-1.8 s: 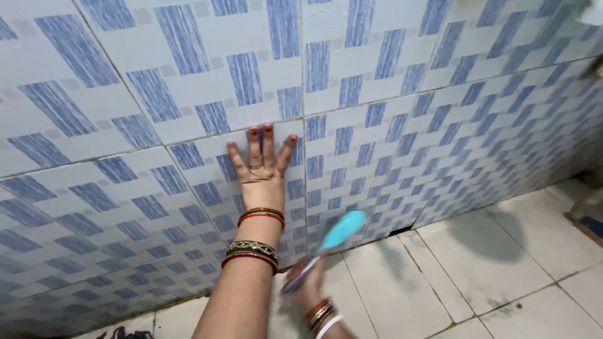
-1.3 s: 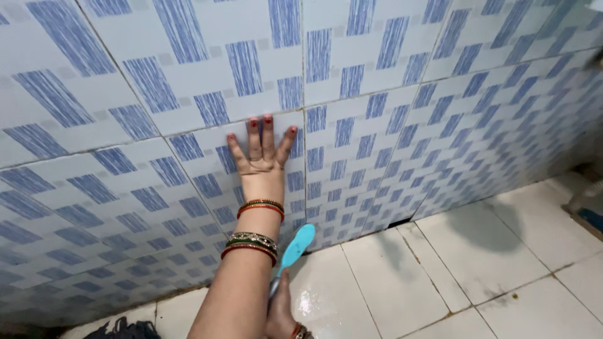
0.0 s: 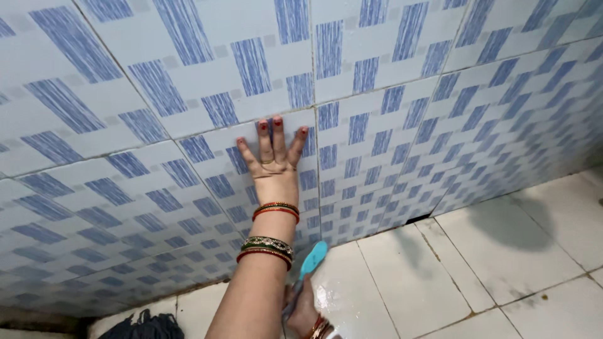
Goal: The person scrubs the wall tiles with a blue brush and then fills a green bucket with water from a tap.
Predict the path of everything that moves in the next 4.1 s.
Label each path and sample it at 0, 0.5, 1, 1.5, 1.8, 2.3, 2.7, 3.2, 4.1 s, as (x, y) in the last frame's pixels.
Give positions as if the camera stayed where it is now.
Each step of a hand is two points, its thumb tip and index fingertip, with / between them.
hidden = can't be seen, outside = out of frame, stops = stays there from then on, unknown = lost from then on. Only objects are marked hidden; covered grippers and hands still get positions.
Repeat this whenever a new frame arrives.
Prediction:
blue scrub brush with grey handle: (304, 271) (355, 233) (369, 229) (320, 249) (368, 237) (344, 254) (312, 238) (334, 235) (318, 232)
right hand: (315, 268)/(302, 286) (357, 236)/(337, 243) (377, 231)/(353, 238) (318, 259)/(302, 277) (370, 243)/(348, 248) (349, 253)/(329, 263) (310, 250)/(286, 248) (334, 245)/(310, 257) (315, 242)/(296, 257)

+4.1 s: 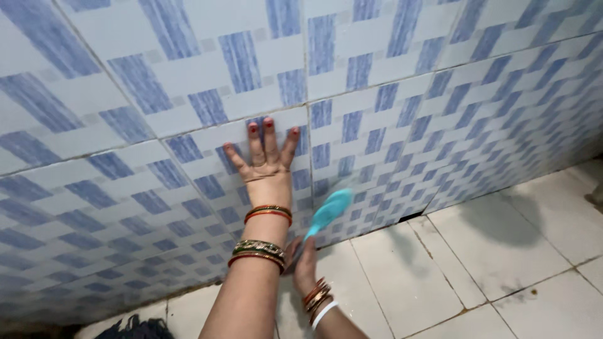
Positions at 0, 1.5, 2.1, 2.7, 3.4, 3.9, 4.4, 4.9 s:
blue scrub brush with grey handle: (317, 226) (557, 70) (517, 92) (492, 109) (536, 66) (454, 92) (502, 146) outside
left hand: (267, 166)/(295, 126) (327, 156)/(345, 112) (394, 116)/(409, 20) (357, 76)/outside (355, 73)/outside (355, 70)/outside (412, 103)/outside unknown
right hand: (314, 236)/(294, 251) (550, 83)/(519, 121) (510, 107)/(492, 124) (489, 118)/(483, 121) (538, 107)/(543, 110) (479, 131)/(473, 127) (513, 177)/(499, 183) outside

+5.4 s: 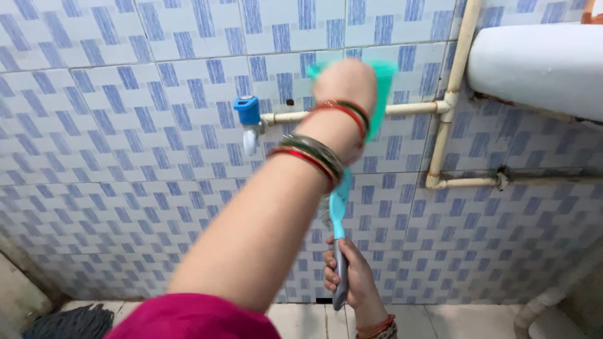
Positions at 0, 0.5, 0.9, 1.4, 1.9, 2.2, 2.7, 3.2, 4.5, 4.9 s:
blue scrub brush with grey handle: (338, 224) (350, 224) (347, 225) (333, 230) (331, 234) (351, 218) (288, 241) (348, 177) (355, 207) (342, 211)
small green plastic bucket: (372, 94) (218, 74) (204, 126) (207, 128) (230, 163) (220, 155) (221, 160) (248, 166) (254, 162) (254, 162)
left hand: (359, 78)/(359, 87) (172, 66)/(171, 61) (164, 135)/(166, 128) (159, 136)/(173, 133) (192, 164)/(203, 157) (183, 152)/(190, 141) (179, 162)/(186, 147) (224, 189)/(216, 168) (307, 318)/(300, 283) (311, 318)/(303, 283)
right hand: (344, 239)/(333, 244) (356, 244)/(342, 245) (354, 244)/(340, 246) (340, 249)/(326, 252) (336, 252)/(324, 254) (346, 246)/(344, 244) (309, 250)/(311, 247) (357, 206)/(364, 201) (369, 230)/(376, 223) (358, 224)/(369, 226)

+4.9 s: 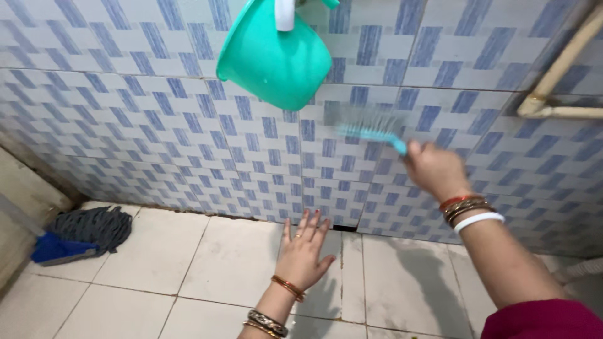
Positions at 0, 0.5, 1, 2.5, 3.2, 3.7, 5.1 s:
blue scrub brush with grey handle: (384, 137) (354, 188) (349, 199) (350, 181) (384, 154) (368, 199) (379, 168)
left hand: (333, 256)/(327, 218) (327, 260)/(321, 222) (324, 263)/(316, 224) (327, 268)/(319, 228) (342, 263)/(334, 224) (345, 253)/(338, 215) (342, 241)/(336, 203)
right hand: (404, 156)/(418, 160) (376, 190)/(386, 197) (366, 205)/(372, 202) (370, 194)/(380, 194) (400, 175)/(412, 180) (385, 208)/(394, 207) (398, 190)/(413, 193)

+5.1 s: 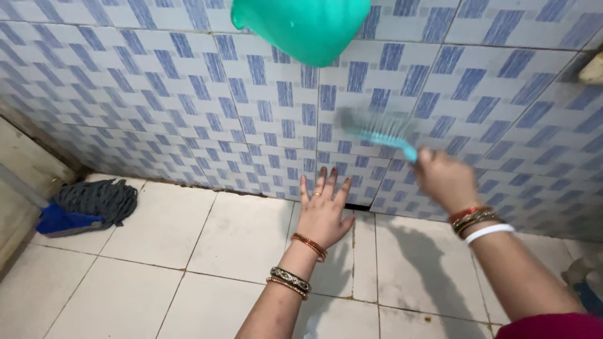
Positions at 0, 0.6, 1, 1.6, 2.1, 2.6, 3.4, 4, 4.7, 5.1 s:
blue scrub brush with grey handle: (394, 141) (373, 154) (362, 138) (453, 57) (357, 163) (417, 107) (397, 170) (387, 174) (350, 185) (366, 180)
left hand: (353, 219)/(348, 179) (346, 222)/(340, 183) (343, 215)/(338, 174) (294, 114)/(305, 59) (297, 103)/(307, 61) (287, 94)/(281, 81) (296, 98)/(301, 72) (296, 97)/(296, 72) (303, 101)/(302, 75) (297, 106)/(303, 69)
right hand: (415, 164)/(430, 168) (395, 165)/(405, 164) (385, 153)/(394, 150) (453, 97)/(476, 102) (378, 176)/(387, 175) (417, 142)/(422, 140) (404, 192)/(413, 190) (396, 195)/(406, 190) (364, 201)/(371, 198) (382, 194)/(390, 193)

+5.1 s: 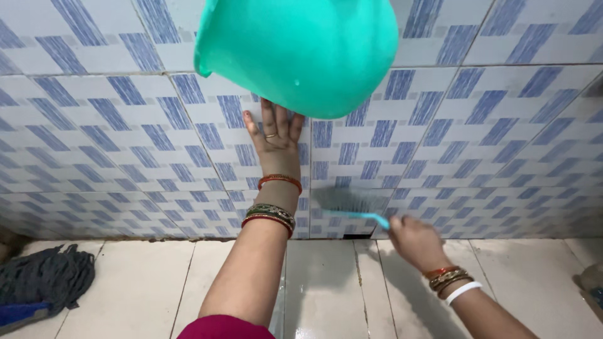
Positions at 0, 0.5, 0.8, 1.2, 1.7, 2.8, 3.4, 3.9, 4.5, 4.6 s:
blue scrub brush with grey handle: (367, 216) (360, 243) (393, 205) (364, 245) (371, 235) (363, 227) (367, 219) (380, 219) (404, 228) (419, 211)
left hand: (288, 148)/(292, 107) (286, 146)/(289, 109) (286, 149)/(293, 108) (285, 159)/(298, 113) (329, 214)/(325, 165) (384, 308)/(376, 264) (372, 309)/(363, 265) (368, 306)/(356, 264) (366, 305)/(356, 262) (378, 304)/(369, 262)
right hand: (386, 230)/(395, 229) (378, 245)/(377, 242) (407, 221)/(418, 218) (383, 246)/(386, 246) (387, 250)/(393, 245) (382, 251)/(389, 244) (387, 242)/(392, 231) (395, 245)/(402, 236) (419, 247)/(427, 240) (430, 236)/(440, 230)

